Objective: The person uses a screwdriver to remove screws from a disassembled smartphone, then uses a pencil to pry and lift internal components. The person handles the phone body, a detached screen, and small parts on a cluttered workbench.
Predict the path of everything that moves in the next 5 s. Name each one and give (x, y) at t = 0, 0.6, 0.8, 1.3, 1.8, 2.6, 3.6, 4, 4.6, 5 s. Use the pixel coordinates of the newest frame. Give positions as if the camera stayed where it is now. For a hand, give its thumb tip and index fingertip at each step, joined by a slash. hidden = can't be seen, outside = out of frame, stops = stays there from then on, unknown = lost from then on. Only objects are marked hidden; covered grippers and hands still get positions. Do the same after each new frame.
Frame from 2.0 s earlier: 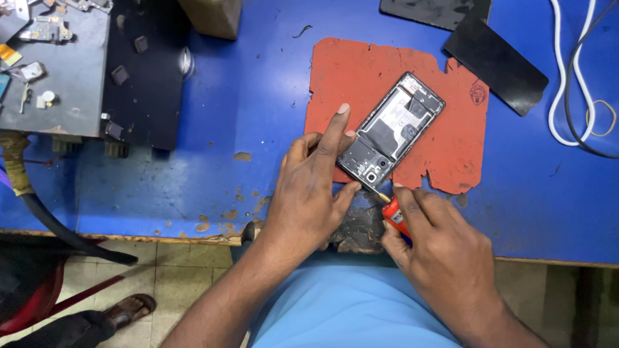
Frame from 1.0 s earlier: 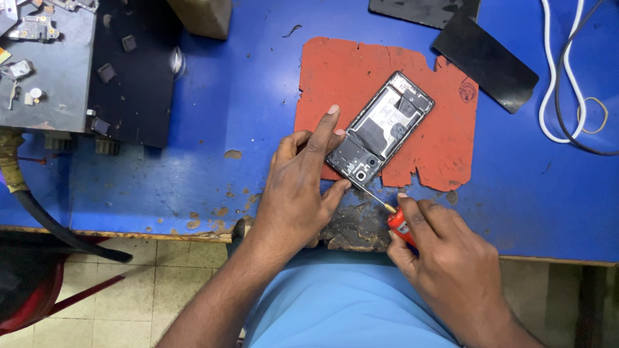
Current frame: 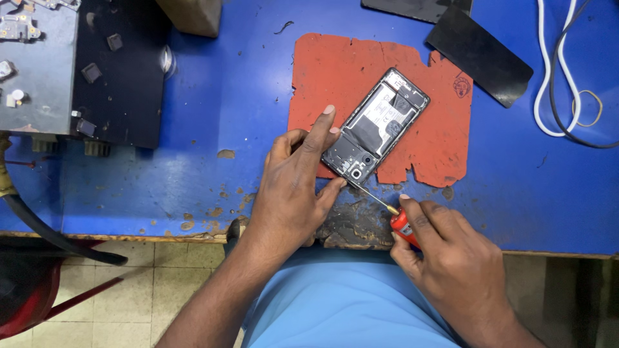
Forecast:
red needle-tipped applicator tool: (403, 226) (407, 229) (406, 228) (419, 232) (420, 235) (413, 235) (395, 223) (395, 221) (387, 269) (372, 297)
left hand: (343, 185)/(327, 108) (345, 193)/(336, 112) (352, 200)/(336, 116) (355, 191)/(346, 131) (355, 193)/(345, 132) (353, 195)/(346, 134) (356, 194)/(331, 128) (358, 196)/(332, 130) (330, 242)/(325, 231) (302, 275)/(298, 260)
right hand: (395, 238)/(407, 200) (399, 247)/(410, 204) (399, 245)/(409, 202) (410, 248)/(420, 204) (412, 254)/(420, 206) (404, 254)/(416, 208) (387, 241)/(400, 198) (383, 239)/(399, 196) (385, 293)/(366, 245) (380, 330)/(353, 283)

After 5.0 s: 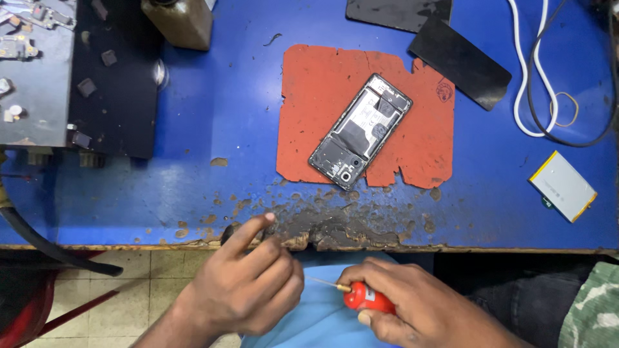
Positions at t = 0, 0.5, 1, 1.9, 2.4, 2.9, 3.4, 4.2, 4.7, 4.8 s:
opened smartphone body: (361, 131) (361, 131) (361, 131) (348, 150) stops
red needle-tipped applicator tool: (365, 298) (388, 306) (449, 226) (444, 187) (447, 191) (449, 195) stops
left hand: (295, 278)/(291, 263) (237, 279)/(236, 273) (245, 160)/(248, 118) (325, 206)/(305, 156) (329, 206)/(303, 158) (330, 204)/(299, 154) (329, 205)/(300, 155) (331, 206)/(301, 157) (330, 205)/(295, 154) (330, 205)/(294, 152)
right hand: (373, 329)/(346, 285) (401, 330)/(373, 293) (437, 238)/(447, 201) (431, 194)/(450, 162) (432, 202)/(453, 169) (434, 202)/(453, 169) (432, 205)/(453, 172) (433, 205)/(455, 175) (434, 204)/(455, 173) (438, 203)/(453, 173)

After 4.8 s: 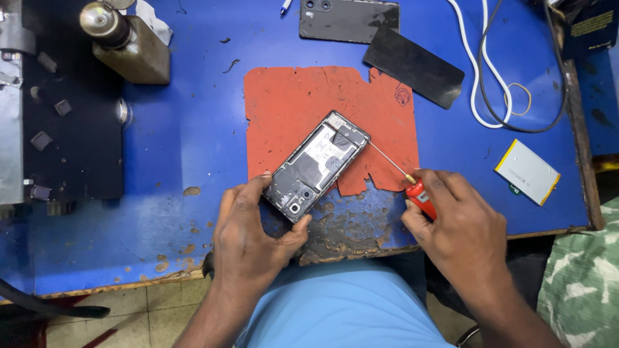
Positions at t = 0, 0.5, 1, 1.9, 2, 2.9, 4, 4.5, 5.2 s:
red needle-tipped applicator tool: (420, 195) (425, 191) (424, 193) (412, 203) (411, 205) (400, 213) (389, 224) (390, 222) (384, 229)
right hand: (410, 204)/(419, 174) (416, 200)/(429, 167) (416, 202)/(425, 169) (406, 214)/(410, 180) (405, 215)/(410, 181) (396, 221)/(400, 187) (384, 234)/(386, 197) (387, 231)/(388, 196) (380, 241)/(379, 204)

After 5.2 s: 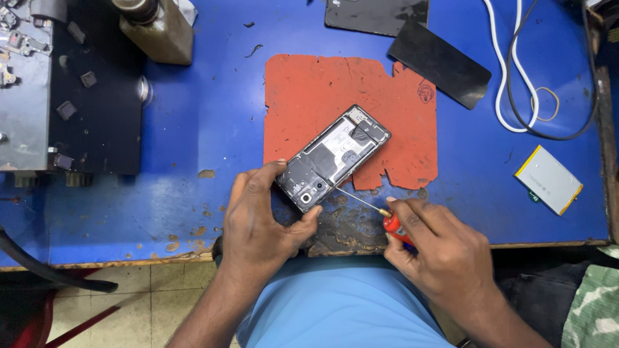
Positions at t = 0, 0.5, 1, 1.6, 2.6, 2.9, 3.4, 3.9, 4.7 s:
red needle-tipped applicator tool: (397, 226) (394, 228) (389, 232) (384, 235) (375, 242) (389, 248) (372, 298) (371, 302) (443, 184)
left hand: (316, 210)/(278, 162) (315, 210)/(277, 162) (317, 210)/(277, 163) (318, 215)/(278, 162) (316, 220)/(284, 163) (317, 237)/(316, 209) (296, 278)/(292, 269) (291, 276)/(281, 269) (224, 183)/(219, 165)
right hand: (391, 238)/(394, 200) (389, 239)/(392, 203) (388, 239)/(386, 206) (383, 242)/(382, 210) (372, 255)/(367, 216) (379, 266)/(375, 220) (377, 326)/(354, 288) (381, 332)/(352, 293) (429, 195)/(443, 164)

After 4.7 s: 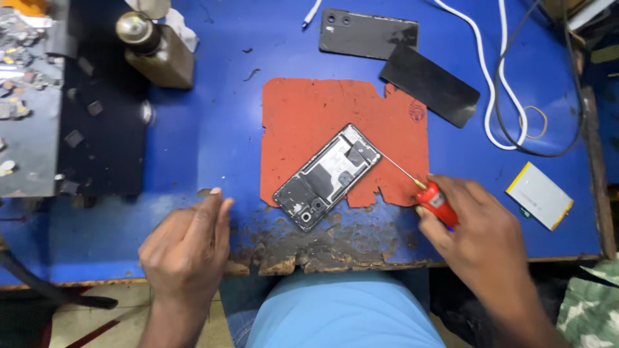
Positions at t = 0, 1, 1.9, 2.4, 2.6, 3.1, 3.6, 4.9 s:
red needle-tipped applicator tool: (435, 201) (416, 190) (409, 184) (405, 182) (404, 182) (405, 177) (448, 192) (459, 173)
left hand: (222, 203)/(217, 185) (325, 225)/(283, 180) (326, 228)/(287, 180) (326, 227)/(286, 179) (325, 228)/(284, 180) (315, 224)/(282, 177) (289, 217)/(270, 167) (288, 210)/(271, 166)
right hand: (421, 212)/(435, 182) (402, 202)/(422, 171) (396, 195)/(412, 168) (390, 189)/(408, 162) (389, 190)/(408, 162) (397, 185)/(408, 155) (433, 208)/(441, 169) (453, 194)/(455, 154)

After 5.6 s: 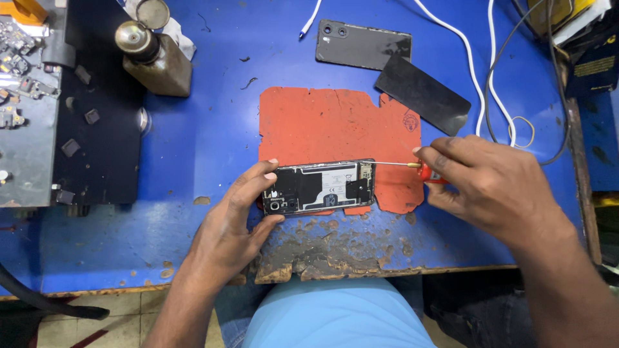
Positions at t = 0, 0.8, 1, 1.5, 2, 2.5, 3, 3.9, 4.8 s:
red needle-tipped applicator tool: (433, 174) (419, 172) (406, 173) (387, 174) (376, 166) (400, 179) (404, 180) (375, 216) (375, 217)
left hand: (285, 219)/(269, 177) (283, 219)/(270, 177) (282, 220)/(271, 176) (283, 219)/(273, 167) (283, 217)/(264, 161) (282, 216)/(266, 160) (283, 218)/(267, 161) (297, 231)/(274, 180) (296, 229)/(276, 179)
right hand: (435, 183)/(424, 154) (416, 187)/(409, 153) (406, 188)/(397, 153) (380, 189)/(378, 152) (376, 180)/(368, 143) (395, 197)/(393, 158) (400, 190)/(399, 159) (368, 226)/(375, 191) (369, 225)/(376, 192)

